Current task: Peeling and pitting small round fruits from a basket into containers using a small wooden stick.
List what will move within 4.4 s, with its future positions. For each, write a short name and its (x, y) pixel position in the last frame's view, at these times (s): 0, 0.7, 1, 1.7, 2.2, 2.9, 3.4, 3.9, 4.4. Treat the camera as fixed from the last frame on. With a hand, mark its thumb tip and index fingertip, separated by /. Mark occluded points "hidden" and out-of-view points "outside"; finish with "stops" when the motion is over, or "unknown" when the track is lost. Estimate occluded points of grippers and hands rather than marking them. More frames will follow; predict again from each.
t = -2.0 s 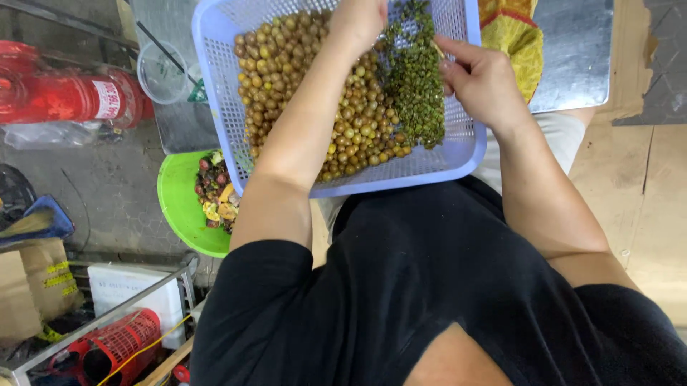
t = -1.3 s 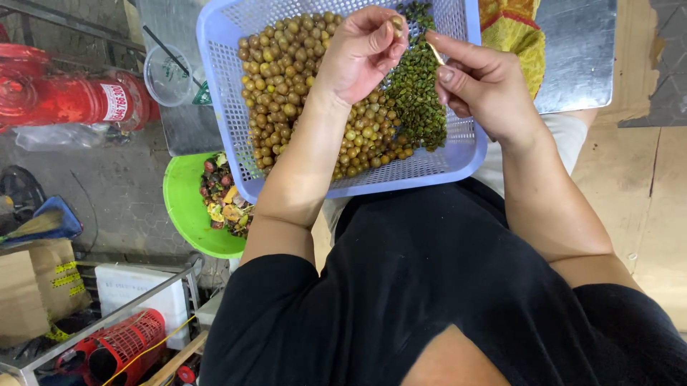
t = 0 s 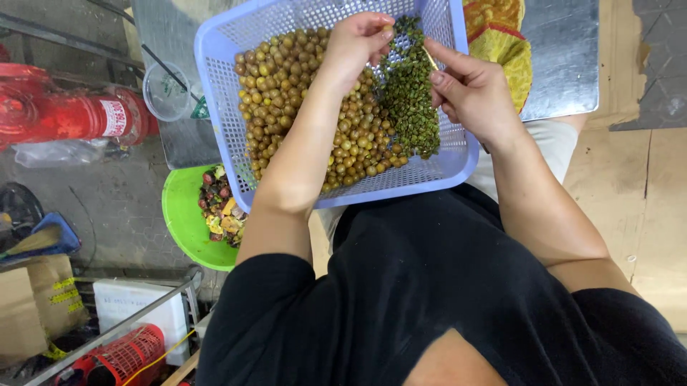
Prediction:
small wooden stick: (434, 64) (423, 65) (419, 67) (430, 52) (434, 65) (427, 55) (419, 72) (419, 63) (434, 73)
small round yellow-brown fruit: (389, 30) (404, 35) (411, 32) hidden hidden hidden hidden hidden hidden
small round yellow-brown fruit: hidden hidden hidden hidden hidden (412, 42) (396, 31) (404, 49) hidden
right hand: (430, 76)/(425, 44) (427, 78)/(419, 33) (421, 80)/(419, 24) (429, 69)/(428, 33) (432, 80)/(429, 52) (431, 66)/(420, 39) (427, 84)/(415, 29) (422, 80)/(416, 37) (431, 82)/(424, 55)

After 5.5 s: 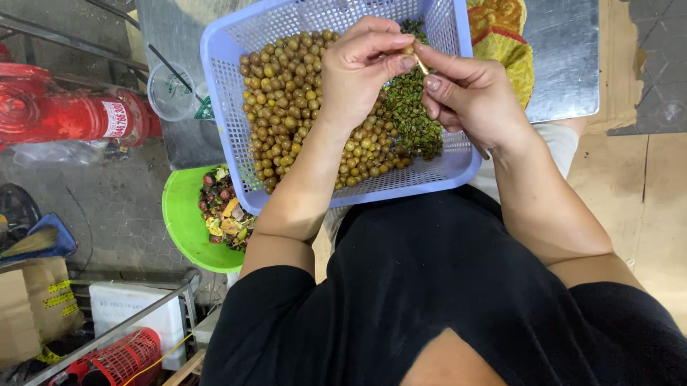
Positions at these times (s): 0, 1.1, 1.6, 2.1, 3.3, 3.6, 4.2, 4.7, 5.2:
small wooden stick: (423, 68) (434, 53) (431, 73) (426, 65) (438, 59) (419, 68) (430, 70) (436, 71) (416, 63)
small round yellow-brown fruit: hidden hidden hidden (406, 42) (402, 43) (400, 39) (374, 45) hidden hidden
left hand: (409, 61)/(407, 40) (391, 30)/(390, 16) (375, 65)/(381, 63) (399, 51)/(403, 29) (399, 46)/(401, 28) (399, 43)/(398, 31) (374, 46)/(377, 36) (367, 79)/(369, 84) (389, 51)/(394, 31)
right hand: (430, 79)/(415, 48) (435, 64)/(425, 30) (433, 85)/(429, 51) (429, 78)/(419, 42) (442, 78)/(430, 35) (423, 88)/(416, 34) (432, 90)/(430, 61) (437, 81)/(434, 49) (422, 77)/(409, 44)

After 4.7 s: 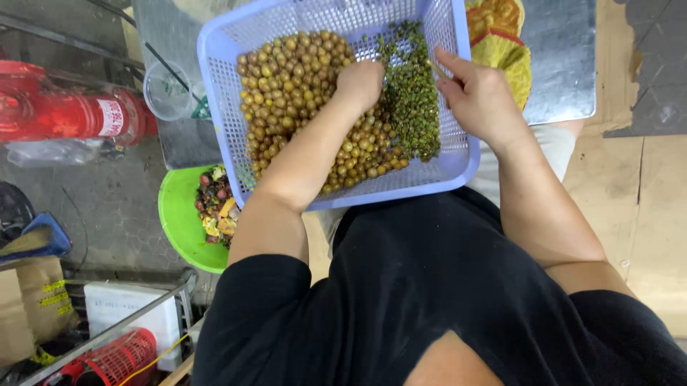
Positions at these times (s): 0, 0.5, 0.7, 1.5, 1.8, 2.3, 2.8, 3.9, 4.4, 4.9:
small wooden stick: (440, 72) (420, 65) (421, 62) (421, 63) (425, 63) (428, 69) hidden hidden (422, 20) (425, 18)
small round yellow-brown fruit: hidden (401, 44) (404, 42) (409, 31) (411, 38) hidden hidden hidden hidden hidden
left hand: (368, 77)/(370, 82) (392, 51)/(398, 31) (399, 50)/(402, 29) (399, 39)/(407, 25) (402, 42)/(411, 33) (385, 14)/(381, 23) (374, 55)/(380, 47) outside outside outside
right hand: (440, 82)/(439, 49) (426, 79)/(413, 45) (425, 76)/(413, 43) (424, 80)/(425, 18) (427, 80)/(424, 26) (435, 81)/(438, 44) (427, 70)/(416, 41) (433, 29)/outside (422, 46)/outside (426, 41)/outside

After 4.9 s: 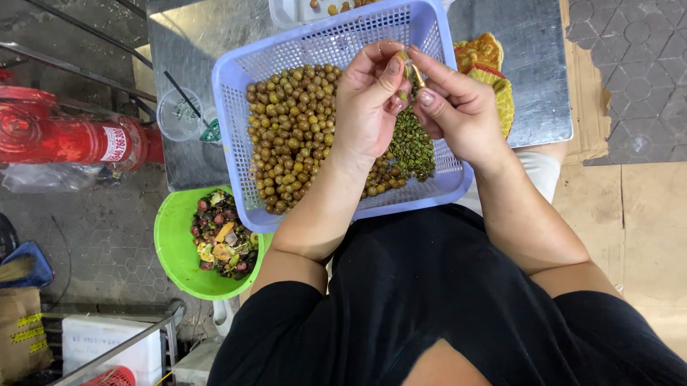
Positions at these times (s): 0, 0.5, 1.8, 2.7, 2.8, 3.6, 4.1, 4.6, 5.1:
small wooden stick: (419, 79) (437, 75) (430, 83) (416, 89) (412, 83) (427, 54) (423, 66) (422, 67) (436, 76)
small round yellow-brown fruit: (401, 61) (406, 66) (408, 77) hidden hidden hidden hidden hidden hidden
small round yellow-brown fruit: hidden hidden hidden hidden (399, 72) (413, 49) (410, 43) (411, 42) (420, 53)
left hand: (394, 61)/(398, 49) (395, 69)/(404, 50) (397, 78)/(401, 67) (393, 88)/(394, 76) (398, 80)/(399, 64) (410, 56)/(409, 39) (403, 45)/(408, 33) (406, 47)/(407, 27) (427, 71)/(429, 34)
right hand: (419, 97)/(416, 51) (435, 91)/(432, 48) (433, 101)/(423, 65) (416, 100)/(408, 73) (416, 96)/(407, 66) (424, 71)/(417, 41) (423, 81)/(415, 40) (422, 78)/(417, 46) (440, 89)/(431, 54)

